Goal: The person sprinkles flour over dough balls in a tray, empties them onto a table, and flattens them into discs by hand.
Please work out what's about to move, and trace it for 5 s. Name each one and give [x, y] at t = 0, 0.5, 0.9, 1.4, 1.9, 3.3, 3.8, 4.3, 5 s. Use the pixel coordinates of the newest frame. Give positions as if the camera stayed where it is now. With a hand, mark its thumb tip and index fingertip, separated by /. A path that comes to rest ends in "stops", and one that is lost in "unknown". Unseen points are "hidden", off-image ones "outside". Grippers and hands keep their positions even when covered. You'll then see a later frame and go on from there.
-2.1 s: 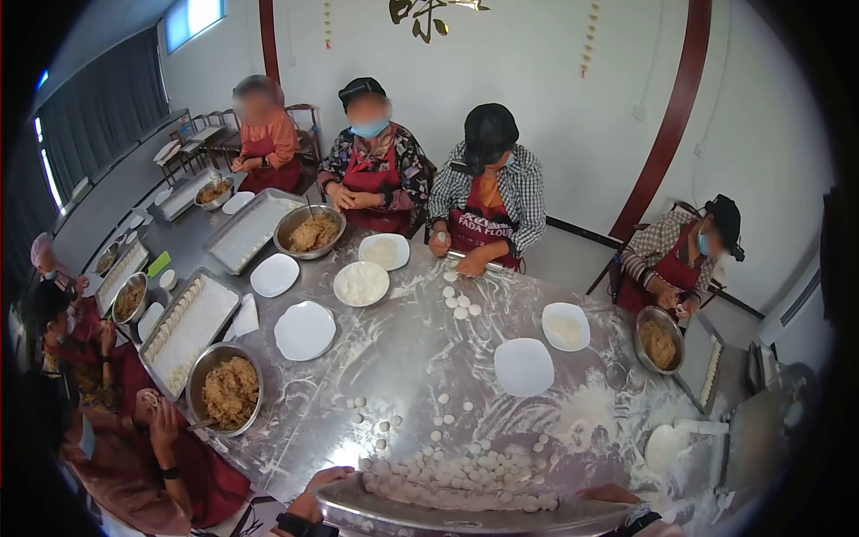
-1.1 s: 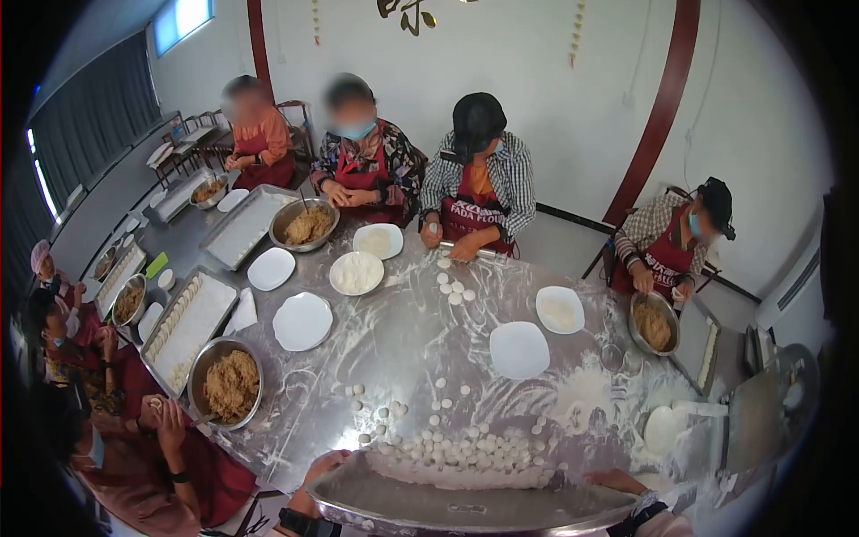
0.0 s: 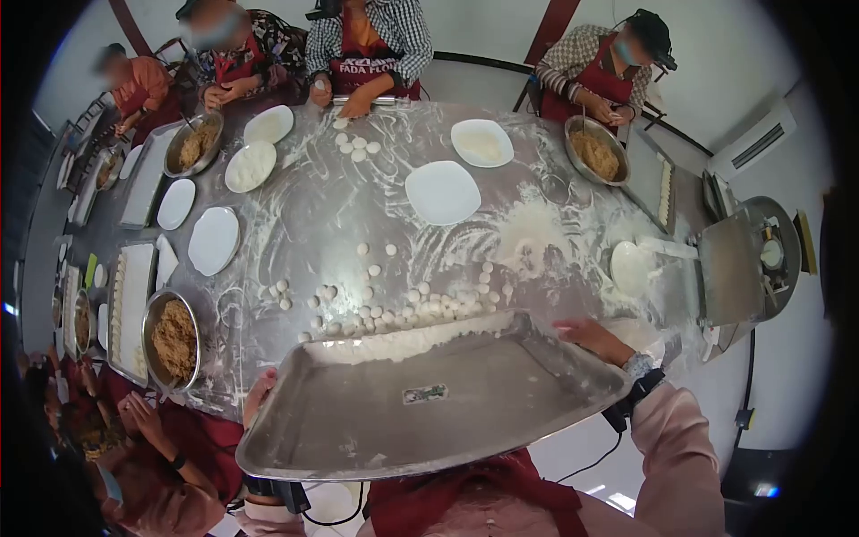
large metal tray: [429, 396] [500, 350] [640, 285] [693, 288] [677, 270] stops
left hand: [271, 380]/[273, 369] [404, 461]/[327, 409] [626, 370]/[597, 314] [520, 444]/[490, 422] [503, 473]/[490, 456] unknown
right hand: [561, 337]/[555, 328] [618, 337]/[610, 321] [676, 346]/[669, 337] [663, 353]/[671, 342] [664, 346]/[669, 339] unknown

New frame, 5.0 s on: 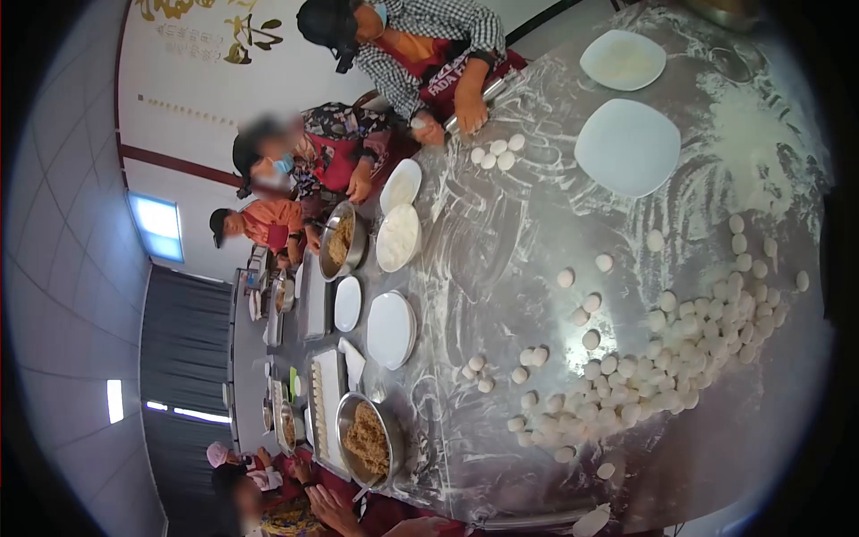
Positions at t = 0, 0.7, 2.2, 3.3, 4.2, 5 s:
steel rolling pin with white handle: [544, 521] [544, 521] [538, 508] [442, 457] stops
batch of small dough balls: [664, 365] [664, 365] [664, 365] [690, 347] stops
left hand: [441, 532]/[450, 526] [350, 492]/[340, 481] [532, 534]/[526, 519] [496, 371]/[472, 352] [560, 484]/[557, 466] [525, 495]/[522, 485]
right hand: [589, 531]/[591, 532] [618, 504]/[622, 502] outside [594, 425]/[573, 403] [577, 481]/[559, 463] [565, 504]/[560, 494]

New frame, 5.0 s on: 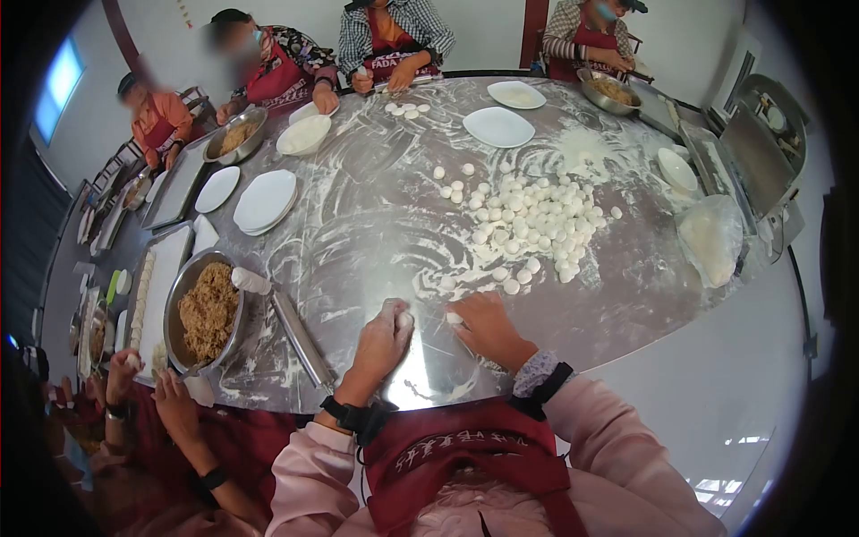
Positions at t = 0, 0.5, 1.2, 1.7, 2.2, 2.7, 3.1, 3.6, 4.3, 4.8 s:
small white dough piece: [404, 320] [391, 340] [335, 350] stops
small white dough piece: [454, 318] [439, 354] [451, 348] [428, 346] [404, 349] [379, 351] [359, 352] stops
small white dough piece: hidden hidden hidden hidden [431, 286] [409, 349] hidden hidden [373, 343] [373, 343]
small white dough piece: hidden hidden hidden hidden hidden hidden [481, 333] [452, 340] [419, 342] [396, 343]
small white dough piece: hidden hidden hidden hidden hidden hidden hidden [492, 303] [463, 328] [441, 335]
left hand: [409, 323]/[404, 314] [398, 342]/[394, 335] [397, 315]/[379, 285] [395, 310]/[380, 280] [451, 312]/[432, 279] [400, 313]/[376, 286] [447, 295]/[431, 258] [426, 309]/[417, 279] [441, 311]/[433, 281] [492, 301]/[484, 266]
right hand: [455, 330]/[449, 310] [442, 360]/[441, 339] [456, 359]/[450, 336] [442, 355]/[433, 338] [459, 296]/[450, 274] [434, 351]/[428, 332] [500, 327]/[501, 308] [460, 349]/[456, 333] [470, 340]/[465, 324] [511, 299]/[512, 278]

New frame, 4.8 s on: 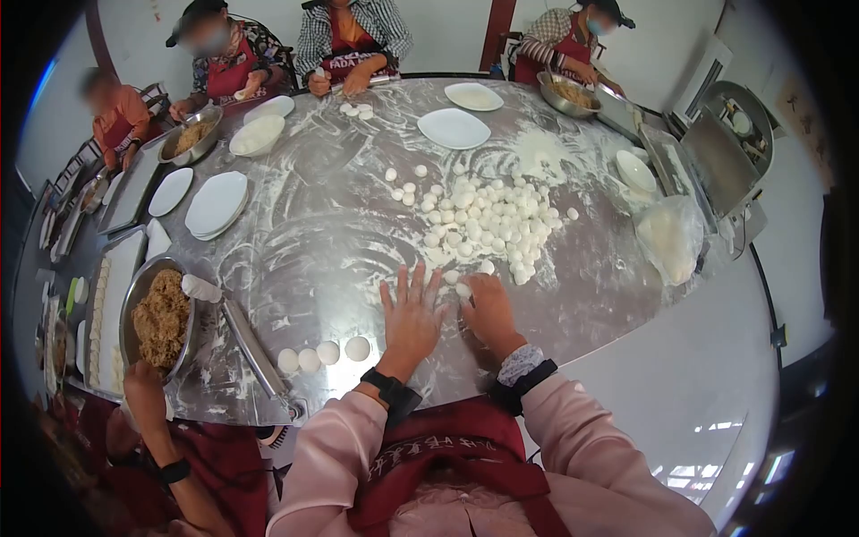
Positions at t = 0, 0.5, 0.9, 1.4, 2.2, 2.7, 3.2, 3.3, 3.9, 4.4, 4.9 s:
small white dough piece: [389, 344] [358, 356] stops
small white dough piece: [463, 289] [441, 313] [422, 334] [396, 361] stops
small white dough piece: hidden hidden [453, 302] hidden hidden [422, 337] stops
small white dough piece: hidden hidden hidden [485, 275] [469, 346] [454, 346] [438, 345] stops
small white dough piece: hidden hidden hidden hidden hidden [499, 269] hidden hidden hidden [440, 342] [440, 342]
left hand: [446, 306]/[436, 270] [430, 306]/[415, 269] [427, 320]/[412, 286] [458, 309]/[451, 274] [434, 311]/[429, 278] [482, 323]/[475, 286] [480, 308]/[477, 272] [485, 312]/[485, 279] [469, 329]/[472, 296] [485, 332]/[485, 308] [469, 310]/[470, 298]
right hand: [466, 302]/[465, 281] [445, 327]/[449, 309] [456, 304]/[449, 283] [482, 292]/[481, 269] [452, 354]/[452, 333] [486, 280]/[481, 262] [504, 305]/[512, 283] [520, 285]/[531, 260] [489, 328]/[491, 306] [505, 324]/[502, 312] [478, 321]/[480, 297]

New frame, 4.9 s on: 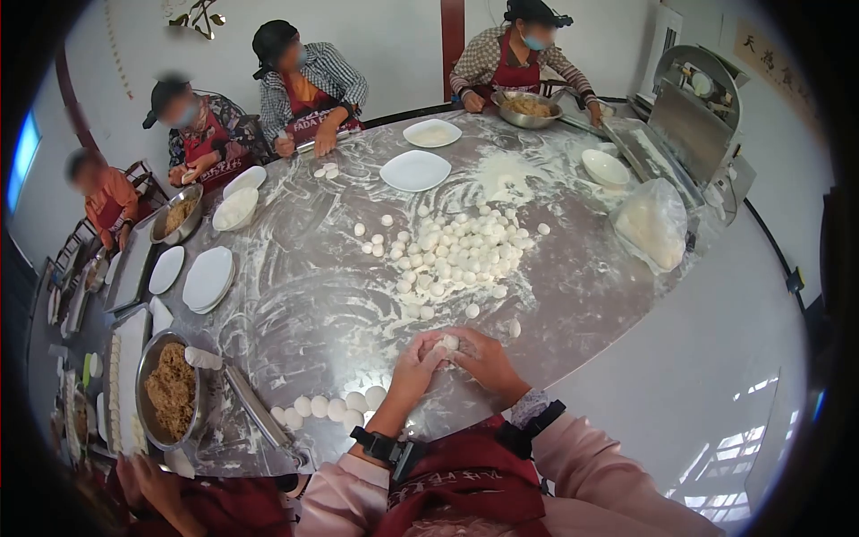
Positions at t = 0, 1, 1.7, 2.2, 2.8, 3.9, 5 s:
left hand: [442, 348]/[443, 336] [374, 358]/[372, 342] [363, 340]/[344, 311] [390, 333]/[378, 305] [403, 347]/[387, 317] [380, 381]/[363, 354] [389, 409]/[364, 375]
right hand: [451, 357]/[450, 333] [439, 360]/[433, 343] [447, 363]/[439, 337] [443, 367]/[437, 348] [446, 389]/[445, 375] [404, 364]/[396, 329] [478, 381]/[468, 355]

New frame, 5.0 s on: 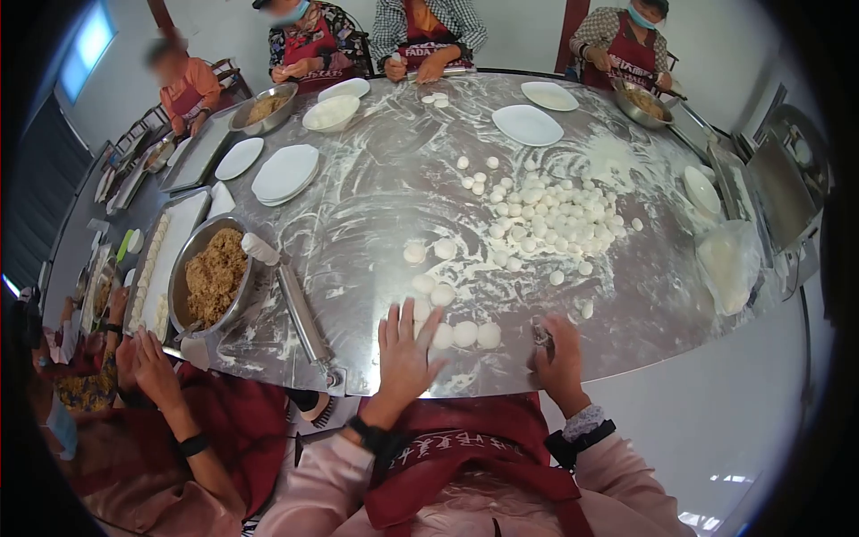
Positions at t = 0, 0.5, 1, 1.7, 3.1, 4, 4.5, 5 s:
small white dough piece: hidden hidden [525, 285] [474, 334] hidden [386, 341] stops
small white dough piece: hidden hidden hidden [540, 304] [478, 330] [418, 329] stops
left hand: [450, 351]/[437, 309] [479, 339]/[501, 328] [514, 290]/[521, 271] [480, 338]/[474, 329] [459, 295]/[453, 258] [511, 307]/[513, 268] [484, 317]/[481, 285] [476, 313]/[472, 282]
right hand: [545, 350]/[546, 321] [544, 351]/[545, 326] [552, 340]/[554, 315] [515, 330]/[514, 312] [486, 341]/[493, 321] [530, 325]/[534, 303] [526, 334]/[530, 318] [487, 350]/[489, 333]

